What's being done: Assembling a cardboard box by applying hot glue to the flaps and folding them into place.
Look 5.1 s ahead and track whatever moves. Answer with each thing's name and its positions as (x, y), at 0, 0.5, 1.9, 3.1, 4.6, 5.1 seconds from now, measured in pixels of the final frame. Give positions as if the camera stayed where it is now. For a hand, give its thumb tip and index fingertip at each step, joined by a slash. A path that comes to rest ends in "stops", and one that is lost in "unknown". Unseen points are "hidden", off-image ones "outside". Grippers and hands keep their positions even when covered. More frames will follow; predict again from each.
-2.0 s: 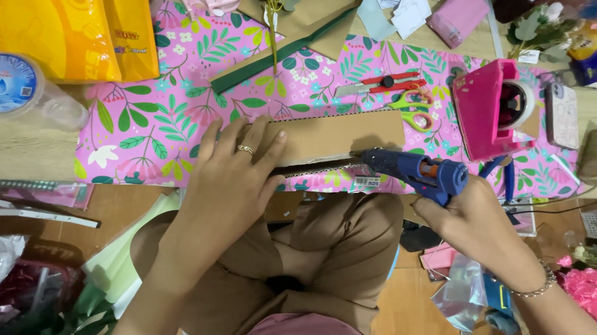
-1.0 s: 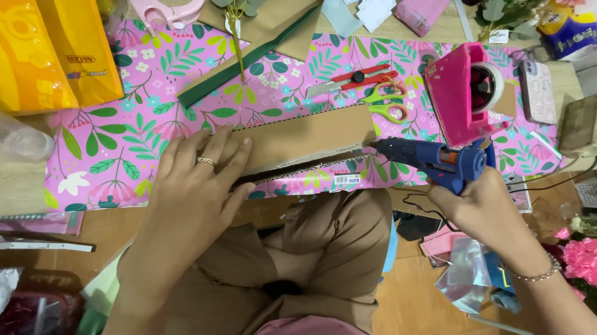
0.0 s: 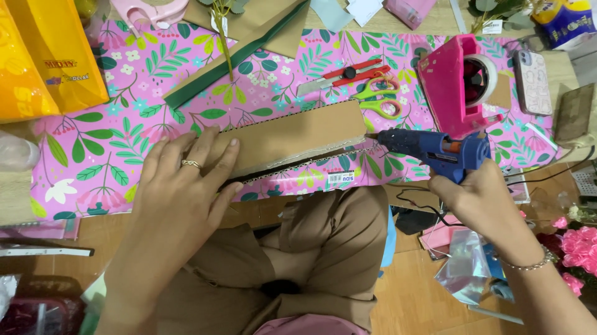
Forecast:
brown cardboard box: (280, 144) (279, 144) (283, 142) (283, 144) (258, 156) (264, 157)
blue hot glue gun: (441, 151) (447, 147) (579, 159) (545, 132) stops
left hand: (235, 184)/(231, 139) (233, 182)/(232, 141) (222, 172)/(225, 139) (231, 189)/(245, 145) (325, 153)/(328, 118) (329, 153)/(337, 119)
right hand: (440, 183)/(439, 186) (442, 182)/(435, 168) (540, 168)/(558, 164) (364, 149)/(358, 135) (364, 144)/(359, 144) (369, 150)/(365, 152)

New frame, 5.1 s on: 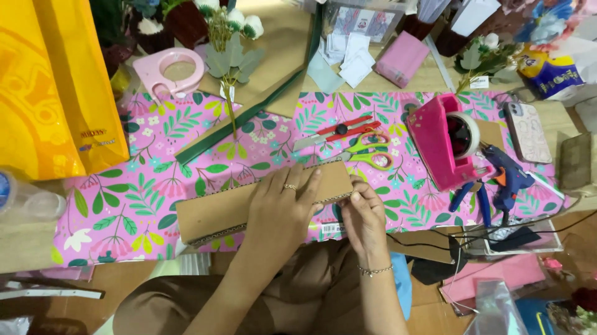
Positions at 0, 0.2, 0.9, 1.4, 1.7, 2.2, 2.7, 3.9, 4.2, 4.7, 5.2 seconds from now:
brown cardboard box: (259, 205) (261, 203) (254, 207) (256, 207) (253, 207) (247, 204) (254, 201) (266, 196) (268, 193) (258, 199) (261, 194)
left hand: (317, 198)/(319, 168) (319, 201)/(319, 166) (321, 199)/(315, 162) (319, 201)/(314, 178) (320, 202)/(315, 178) (312, 197)/(304, 181) (294, 203)/(276, 165) (288, 204)/(271, 169) (281, 209)/(255, 168) (245, 225)/(237, 192) (232, 232)/(226, 192)
right hand: (355, 193)/(353, 195) (360, 191)/(367, 186) (307, 150)/(298, 129) (304, 150)/(294, 146) (302, 149)/(293, 151) (298, 147)/(296, 146) (285, 146)/(289, 146) (279, 151)/(281, 153) (274, 151)/(281, 161) stops

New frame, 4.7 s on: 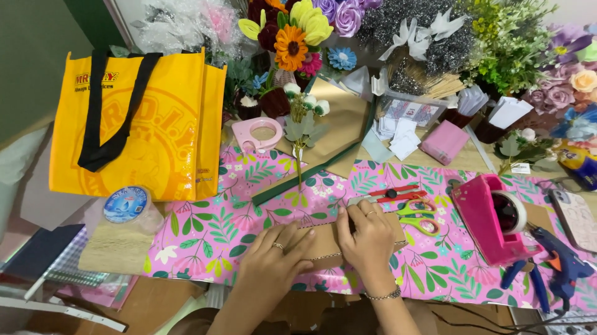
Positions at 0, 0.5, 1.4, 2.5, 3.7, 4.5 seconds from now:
brown cardboard box: (326, 244) (328, 241) (326, 242) (325, 245) (326, 246) (382, 218)
left hand: (311, 264)/(313, 233) (297, 268)/(303, 232) (288, 271)/(295, 233) (274, 270)/(283, 252) (285, 278)/(280, 250) (327, 268)/(312, 239)
right hand: (344, 209)/(347, 216) (340, 210)/(345, 218) (339, 212)/(343, 219) (340, 210)/(346, 225) (341, 211)/(348, 228) (537, 289)/(540, 275)

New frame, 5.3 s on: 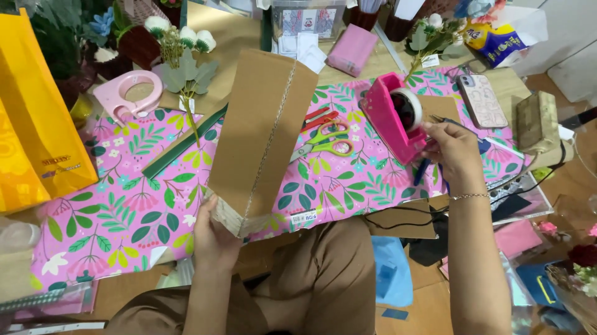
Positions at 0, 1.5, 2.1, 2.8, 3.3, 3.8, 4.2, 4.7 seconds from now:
brown cardboard box: (261, 141) (242, 131) (247, 137) (276, 147) (287, 154) (300, 172) (307, 179) (306, 181)
left hand: (210, 194)/(221, 186) (208, 199)/(222, 186) (208, 201)/(219, 187) (221, 205)/(229, 194) (225, 206)/(231, 193) (243, 211)/(234, 189) stops
right hand: (427, 124)/(430, 131) (461, 174)/(459, 181) (428, 183)/(426, 184) (424, 167)/(418, 162) (434, 151)/(434, 160) (434, 150)/(441, 152) (444, 141)/(450, 143) (473, 165)/(485, 149)

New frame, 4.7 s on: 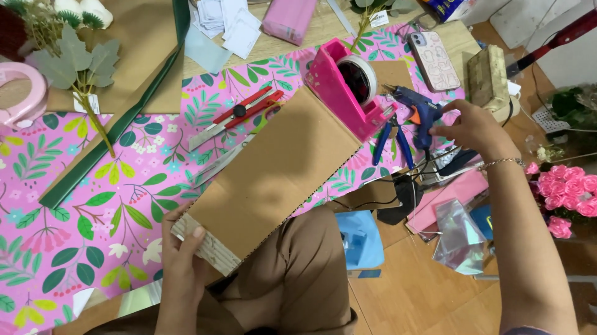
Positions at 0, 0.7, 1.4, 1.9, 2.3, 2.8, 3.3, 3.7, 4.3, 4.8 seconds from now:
brown cardboard box: (268, 179) (264, 172) (195, 172) (155, 175) (145, 178) (150, 173) (158, 174) (159, 178) (161, 181) (150, 186)
strip of clear tape: hidden hidden hidden (139, 260) (84, 261) (129, 260) (150, 257) (162, 255) (190, 250) (200, 233)
left hand: (200, 234)/(191, 204) (202, 226)/(190, 198) (195, 235)/(159, 223) (166, 244)/(117, 234) (166, 244)/(76, 256) (170, 241)/(124, 230) (168, 240)/(129, 231) (168, 241)/(129, 231) (171, 240)/(134, 230) (159, 250)/(119, 222)
right hand: (435, 133)/(444, 114) (427, 120)/(442, 76) unknown

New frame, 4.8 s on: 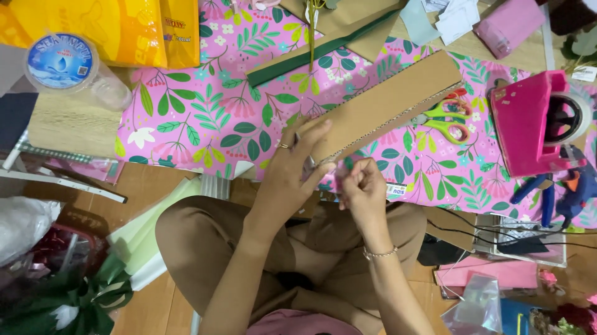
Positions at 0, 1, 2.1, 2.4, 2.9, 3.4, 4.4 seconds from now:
strip of clear tape: (341, 170) (353, 142) (341, 165) (346, 176) (339, 174) stops
left hand: (336, 165)/(335, 123) (339, 183)/(335, 138) (341, 179)/(325, 129) (338, 175)/(327, 128) (340, 173)/(328, 130) (340, 175)/(332, 135) (346, 174)/(333, 139)
right hand: (340, 176)/(353, 174) (390, 147)/(405, 132) (368, 184)/(381, 171) (361, 191)/(376, 180) (353, 187)/(366, 178) (346, 182)/(359, 174) (352, 180)/(366, 172)

